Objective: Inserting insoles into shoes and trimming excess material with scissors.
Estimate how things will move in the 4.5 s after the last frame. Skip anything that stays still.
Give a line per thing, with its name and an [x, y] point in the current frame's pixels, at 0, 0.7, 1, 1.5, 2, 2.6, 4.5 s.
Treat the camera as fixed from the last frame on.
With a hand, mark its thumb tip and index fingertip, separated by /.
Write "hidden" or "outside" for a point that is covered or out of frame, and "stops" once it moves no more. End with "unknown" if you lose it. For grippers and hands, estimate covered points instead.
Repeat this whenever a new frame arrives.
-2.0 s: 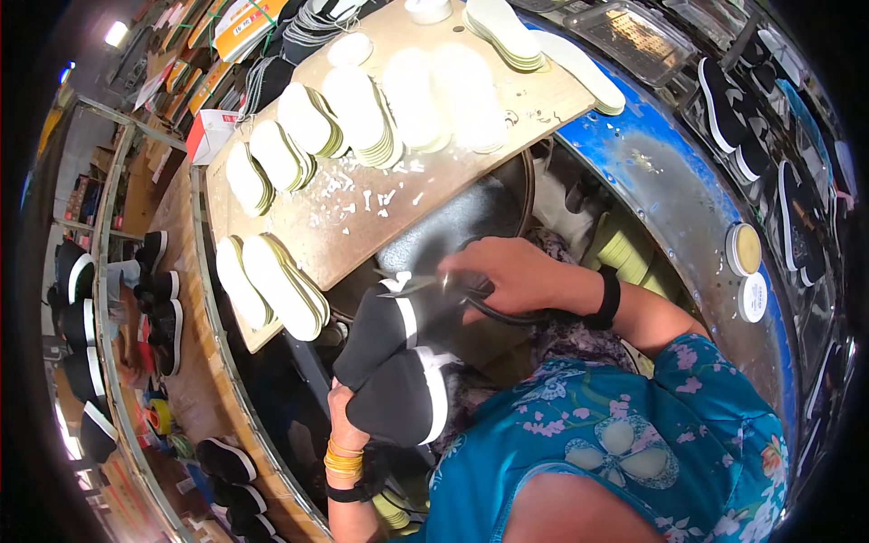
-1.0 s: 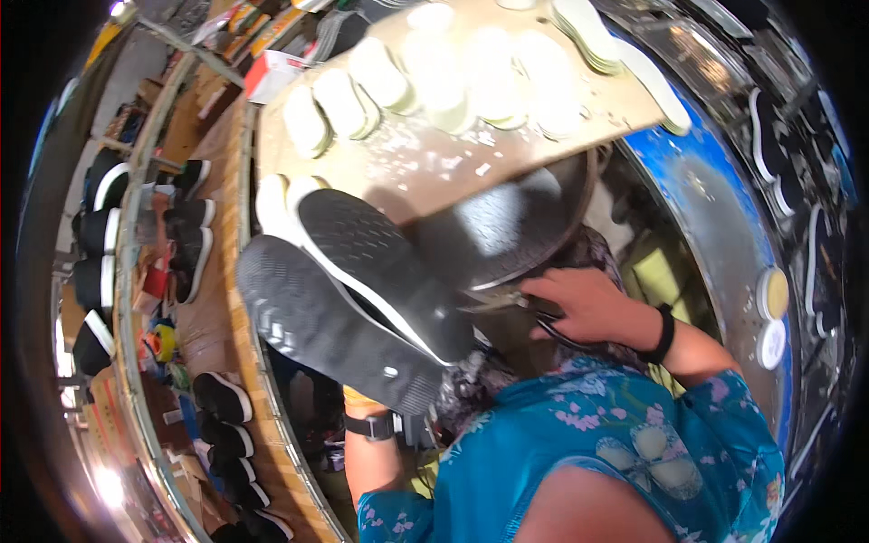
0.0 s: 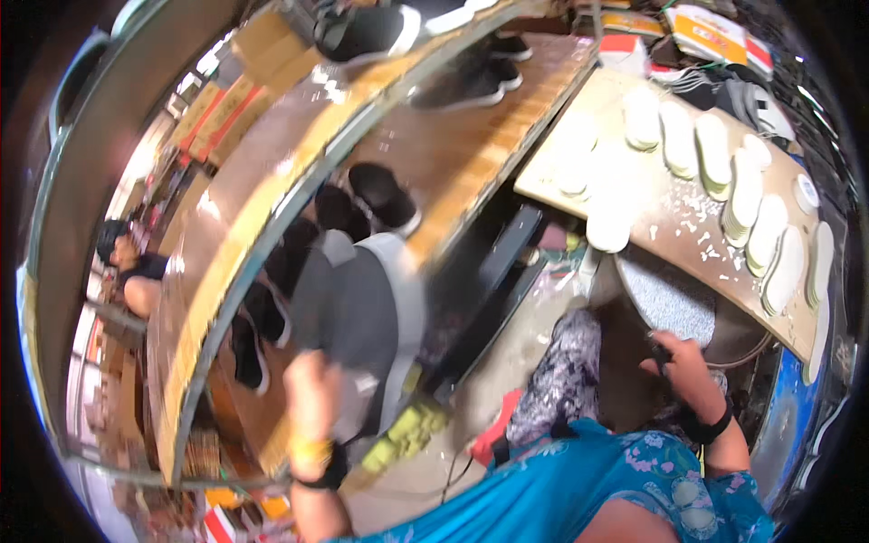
black-handled scissors: [659, 353] [633, 310] [677, 250] [703, 195] [692, 174] [678, 173] [734, 309]
pair of black white-soled shoes: [373, 30] [373, 30] [386, 41] [398, 36] [411, 32] [408, 10] hidden
left hand: [330, 365]/[323, 370] [330, 360]/[354, 327] [364, 24]/[337, 17] [453, 35]/[410, 44] [457, 16]/[427, 24] [437, 5]/outside [736, 316]/[737, 310]
right hand: [643, 367]/[653, 338] [628, 333]/[627, 309] [683, 272]/[673, 257] [711, 205]/[696, 199] [698, 183]/[689, 179] [675, 173]/[675, 181] unknown

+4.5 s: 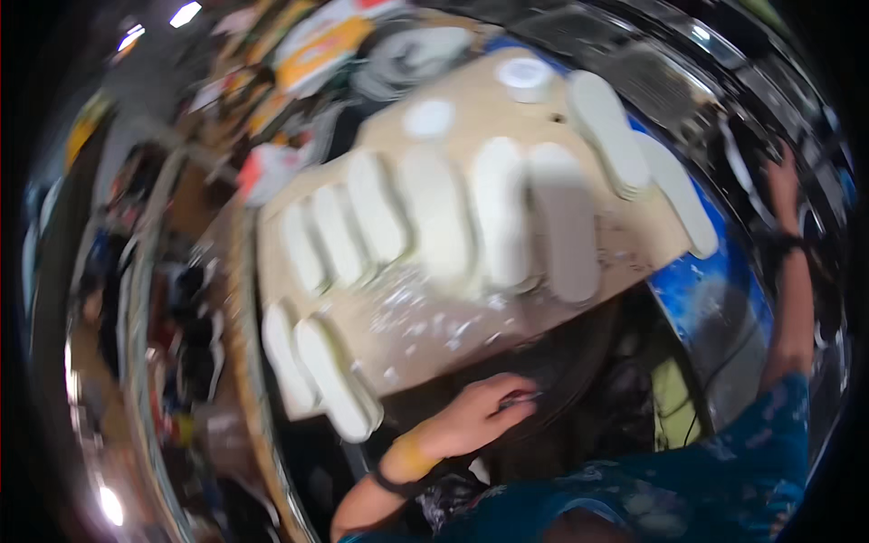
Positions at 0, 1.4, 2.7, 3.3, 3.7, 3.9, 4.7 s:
black-handled scissors: [516, 399] [546, 383] [485, 404] [475, 403] [502, 406] [511, 416] [492, 420]
pair of black slip-on shoes: [754, 156] [481, 428] [485, 441] [485, 451] [488, 453] stops
left hand: [523, 409]/[525, 387] [491, 448]/[459, 433] [433, 439]/[450, 450] [437, 416]/[432, 412] [443, 415]/[439, 418] [443, 414]/[437, 414] [453, 410]/[447, 413]
right hand: [757, 146]/[768, 127] [551, 402]/[555, 370] [516, 417]/[510, 399] [509, 416]/[506, 402] [537, 419]/[532, 400] [549, 426]/[542, 410] [532, 427]/[533, 421]

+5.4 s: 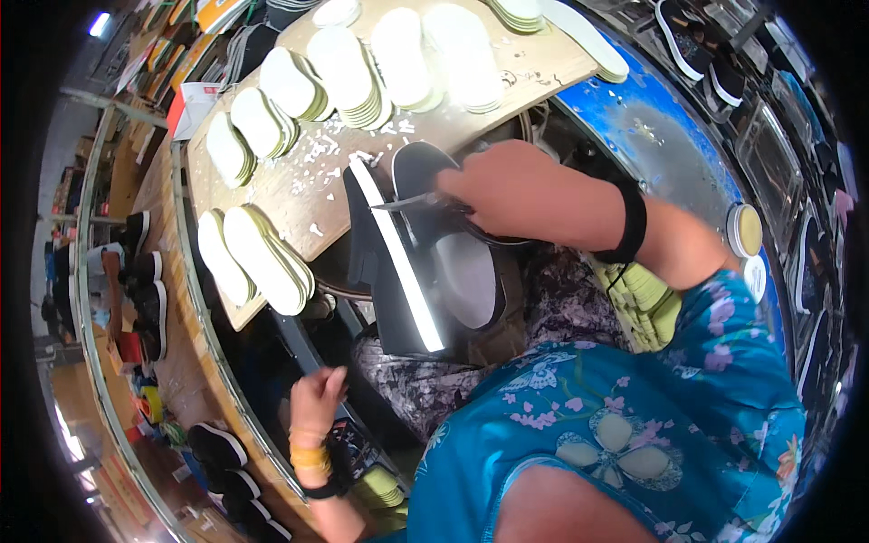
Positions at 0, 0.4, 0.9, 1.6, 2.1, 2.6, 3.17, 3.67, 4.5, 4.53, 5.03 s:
black-handled scissors: [432, 201] [501, 213] [487, 215] [365, 278] [383, 246] [416, 254] [700, 204] [708, 226] stops
pair of black slip-on shoes: [424, 251] [425, 249] [416, 228] [355, 366] [368, 339] [382, 329] [345, 302] [412, 232] stops
white and yellow-green insole: hidden hidden hidden hidden hidden hidden hidden [407, 52] [385, 45] [381, 56] [333, 408]
white and yellow-green insole: hidden hidden hidden hidden hidden hidden hidden [465, 51] [452, 53] [454, 51] [567, 213]
left hand: [343, 364]/[343, 377] [385, 272]/[371, 297] [426, 247]/[400, 266] [341, 372]/[357, 352] [346, 361]/[361, 341] [348, 350]/[363, 328] [346, 315]/[360, 291] [418, 283]/[407, 266] [388, 80]/[383, 79] [377, 69]/[371, 71] [273, 441]/[287, 434]
right hand: [476, 207]/[462, 191] [487, 229]/[492, 200] [474, 235]/[478, 206] [403, 293]/[403, 251] [406, 272]/[418, 250] [434, 272]/[437, 247] [698, 208]/[705, 197] [473, 253]/[466, 211] [491, 102]/[482, 95] [493, 94]/[480, 89] [687, 170]/[664, 137]

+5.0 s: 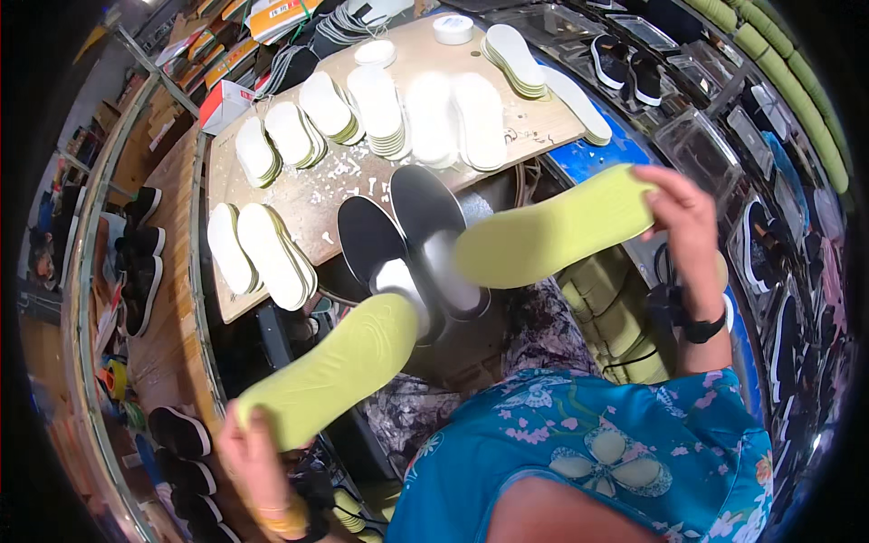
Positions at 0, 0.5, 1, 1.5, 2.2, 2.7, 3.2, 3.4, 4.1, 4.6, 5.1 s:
black-handled scissors: [665, 278] [665, 278] [665, 278] [665, 278] hidden hidden hidden hidden [678, 250] [600, 226] [407, 278]
pair of black slip-on shoes: [411, 251] [408, 246] [421, 243] [150, 216] [84, 249] [59, 265] stops
pair of black slip-ons with brown tabs: [626, 69] [626, 69] [626, 69] [626, 69] [626, 69] [626, 69] [608, 55] [500, 95] [409, 250] [327, 312] [344, 356]
white and yellow-green insole: [330, 369] [395, 275] [423, 313] hidden hidden hidden hidden hidden hidden hidden hidden
white and yellow-green insole: [554, 228] [454, 247] hidden hidden hidden hidden hidden hidden hidden hidden hidden
left hand: [255, 401]/[269, 402] [397, 297]/[407, 275] [453, 269]/[431, 288] [96, 246]/[102, 243] [383, 224]/[394, 223] [464, 325]/[443, 316] [468, 298]/[451, 290] [398, 243]/[401, 231] [404, 262]/[375, 263] [332, 363]/[327, 348] [341, 395]/[333, 379]
right hand: [650, 194]/[633, 170] [489, 293]/[476, 282] [477, 293]/[478, 290] [485, 223]/[479, 216] [569, 118]/[562, 112] [613, 64]/[611, 51] [643, 88]/[645, 87] [523, 198]/[540, 201] [666, 264]/[669, 264] [577, 266]/[562, 229] [402, 317]/[400, 272]

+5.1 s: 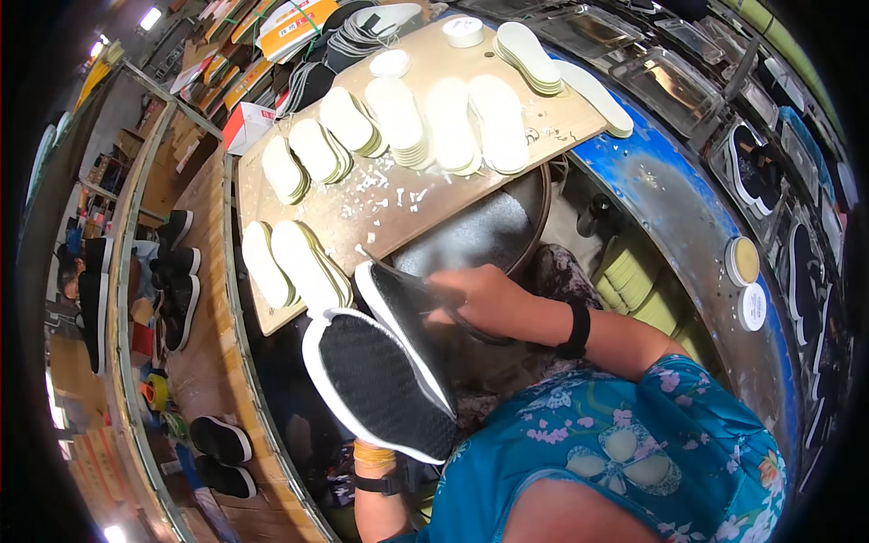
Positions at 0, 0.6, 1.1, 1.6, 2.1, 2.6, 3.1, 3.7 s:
black-handled scissors: [434, 292] [496, 280] [695, 227] [691, 219] stops
pair of black slip-ons with brown tabs: [383, 364] [392, 344] [389, 313] [406, 301] [430, 277] stops
white and yellow-green insole: [282, 168] [282, 168] [282, 168] [282, 168] [282, 168] [281, 168] [248, 270] [429, 338]
white and yellow-green insole: [315, 149] [315, 149] [315, 149] [315, 149] [315, 149] [312, 152] [448, 133] [481, 317]
left hand: [382, 401]/[373, 386] [403, 357]/[396, 338] [409, 317]/[406, 295] [409, 313]/[416, 293] [320, 209]/[313, 197] [300, 180]/[290, 185] [181, 353]/[182, 343] [440, 410]/[433, 381]
right hand: [434, 326]/[430, 283] [491, 300]/[490, 265] [693, 225]/[700, 216] [452, 309]/[440, 229] [379, 181]/[372, 167] [337, 174]/[337, 173] [563, 82]/[551, 56] [490, 388]/[470, 375]

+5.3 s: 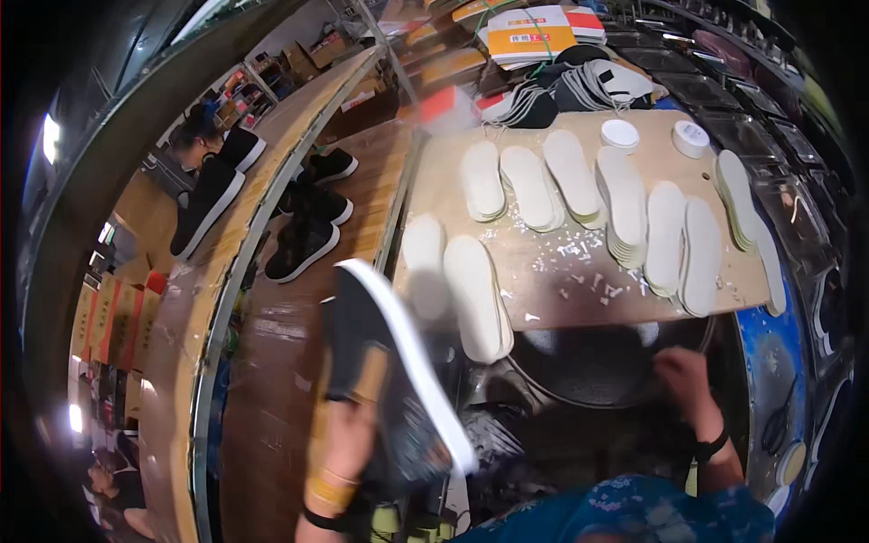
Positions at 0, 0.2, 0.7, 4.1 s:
pair of black slip-ons with brown tabs: [394, 373] [305, 341] [297, 277] hidden
left hand: [388, 407]/[388, 395] [295, 330]/[294, 332] [287, 261]/[277, 265] [613, 386]/[601, 371]
right hand: [643, 368]/[643, 362] [605, 405]/[611, 405] [610, 410]/[619, 411] unknown

